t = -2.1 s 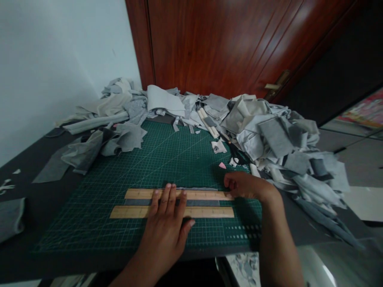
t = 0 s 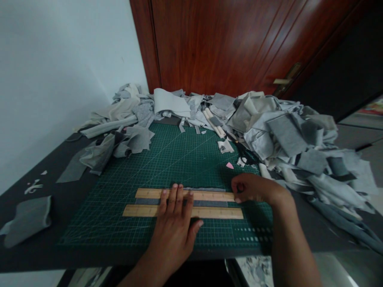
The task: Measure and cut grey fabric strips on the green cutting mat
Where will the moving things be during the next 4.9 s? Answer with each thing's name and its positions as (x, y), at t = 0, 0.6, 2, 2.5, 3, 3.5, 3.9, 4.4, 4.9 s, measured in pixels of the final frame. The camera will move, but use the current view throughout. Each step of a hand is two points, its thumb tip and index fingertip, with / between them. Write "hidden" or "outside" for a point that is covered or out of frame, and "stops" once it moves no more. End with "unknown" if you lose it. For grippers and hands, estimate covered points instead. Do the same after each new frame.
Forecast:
left hand: (199, 220)/(193, 195) (199, 219)/(193, 195) (200, 224)/(194, 198) (199, 224)/(195, 197) (198, 223)/(195, 196) (197, 223)/(194, 197) (194, 218)/(193, 193) (196, 224)/(194, 204) (189, 219)/(194, 204)
right hand: (241, 201)/(238, 197) (241, 203)/(239, 196) (206, 205)/(203, 210) (198, 200)/(198, 206) (197, 200)/(195, 205) (199, 227)/(190, 206) (206, 221)/(189, 205) (207, 219)/(190, 207) (206, 201)/(191, 203)

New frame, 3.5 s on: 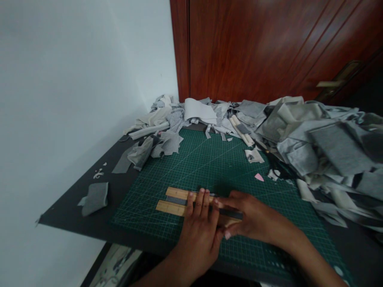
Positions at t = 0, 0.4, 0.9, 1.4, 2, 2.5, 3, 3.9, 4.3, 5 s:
wooden ruler: (214, 218) (211, 216) (213, 217) (211, 216) (206, 213) (208, 214) (215, 220) (214, 219) (207, 215) (206, 213)
left hand: (222, 228)/(220, 202) (219, 223)/(219, 197) (221, 230)/(219, 209) (213, 222)/(219, 209) (204, 220)/(220, 212) (204, 220)/(221, 213) (206, 229)/(218, 204) (205, 230)/(217, 204) (206, 221)/(218, 201) (207, 219)/(218, 203)
right hand: (225, 233)/(215, 210) (231, 229)/(215, 209) (233, 227)/(215, 211) (233, 208)/(217, 207) (236, 209)/(218, 206) (237, 210)/(219, 206) (235, 213)/(214, 206) (244, 197)/(234, 191) (261, 194)/(255, 190) (258, 181)/(251, 175)

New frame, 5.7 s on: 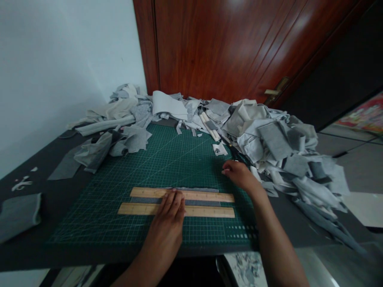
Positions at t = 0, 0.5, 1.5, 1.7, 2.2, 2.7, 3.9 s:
pink tailor's chalk: (224, 171) (212, 191) (165, 189) (163, 188) (168, 189) hidden hidden
left hand: (175, 217)/(186, 200) (175, 216)/(185, 198) (182, 217)/(187, 198) (183, 217)/(188, 201) (183, 216)/(189, 196) (180, 218)/(187, 196) (177, 217)/(185, 196)
right hand: (224, 172)/(222, 172) (214, 192)/(210, 194) (167, 186)/(163, 189) (165, 187)/(161, 191) (172, 188)/(170, 196) (181, 192)/(181, 197) (182, 187)/(176, 192)

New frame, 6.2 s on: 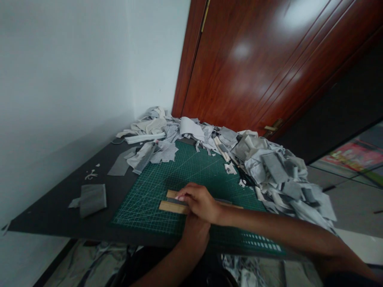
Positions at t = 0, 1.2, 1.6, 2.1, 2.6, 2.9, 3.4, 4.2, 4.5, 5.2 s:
wooden ruler: (205, 202) (205, 202) (206, 203) (205, 203) (205, 203) (205, 203) (206, 201) (203, 197) (202, 195) (209, 167)
wooden ruler: (203, 213) (203, 214) (203, 214) (203, 213) (203, 214) (203, 214) (203, 212) (200, 206) (199, 204) (208, 168)
grey fabric strip: (200, 206) (200, 207) (200, 207) (200, 206) (200, 207) (200, 206) (201, 205) (198, 201) (198, 199) (197, 198)
pink tailor's chalk: (179, 198) (179, 191) (176, 190) (186, 192) (186, 192) (196, 191) (210, 190) (236, 183) stops
left hand: (206, 214)/(210, 208) (204, 223)/(206, 208) (204, 222)/(206, 208) (203, 222)/(206, 206) (204, 223)/(205, 207) (204, 222)/(207, 208) (204, 220)/(206, 203) (219, 226)/(221, 215) (221, 227)/(220, 216) (216, 221)/(214, 211)
right hand: (181, 198)/(177, 203) (183, 192)/(179, 196) (177, 190)/(173, 194) (188, 192)/(185, 197) (189, 192)/(187, 197) (193, 193)/(189, 197) (211, 189)/(208, 193) (220, 210)/(221, 195) (222, 197)/(223, 185) (223, 176)/(224, 172)

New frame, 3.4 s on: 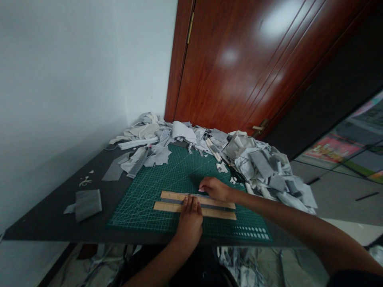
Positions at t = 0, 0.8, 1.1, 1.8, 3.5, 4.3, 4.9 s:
wooden ruler: (198, 200) (195, 196) (194, 194) (200, 168) (210, 173) stops
wooden ruler: (195, 210) (191, 205) (191, 203) (199, 169) (208, 175) stops
pink tailor's chalk: (201, 190) (226, 181) stops
black tailor's scissors: (235, 173) (235, 173) (235, 173) (235, 173) (243, 175) (247, 219) (235, 286)
left hand: (196, 218)/(199, 202) (210, 223)/(212, 212) (212, 223)/(211, 213) (208, 218)/(206, 209) (198, 209)/(204, 207) (200, 223)/(210, 221) (205, 228)/(212, 229)
right hand: (203, 189)/(200, 192) (212, 208)/(212, 194) (213, 195)/(214, 184) (214, 176)/(215, 171) (249, 176)/(250, 179) (270, 237)/(246, 221) outside

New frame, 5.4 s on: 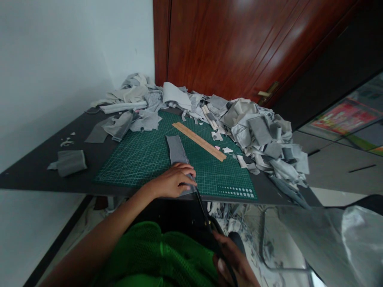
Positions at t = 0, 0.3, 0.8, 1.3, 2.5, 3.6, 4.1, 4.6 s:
black tailor's scissors: (210, 226) (208, 225) (207, 223) (207, 224) (206, 220) (202, 215) stops
left hand: (188, 187)/(197, 189) (188, 188)/(196, 188) (188, 188)/(197, 188) (188, 188)/(197, 188) (188, 188)/(203, 169) (189, 189)/(199, 160) stops
right hand: (218, 259)/(210, 237) (215, 260)/(209, 235) (215, 257)/(205, 233) (213, 258)/(206, 232) (213, 247)/(207, 230) (205, 238)/(204, 221) (204, 242)/(203, 222) (204, 241)/(203, 223)

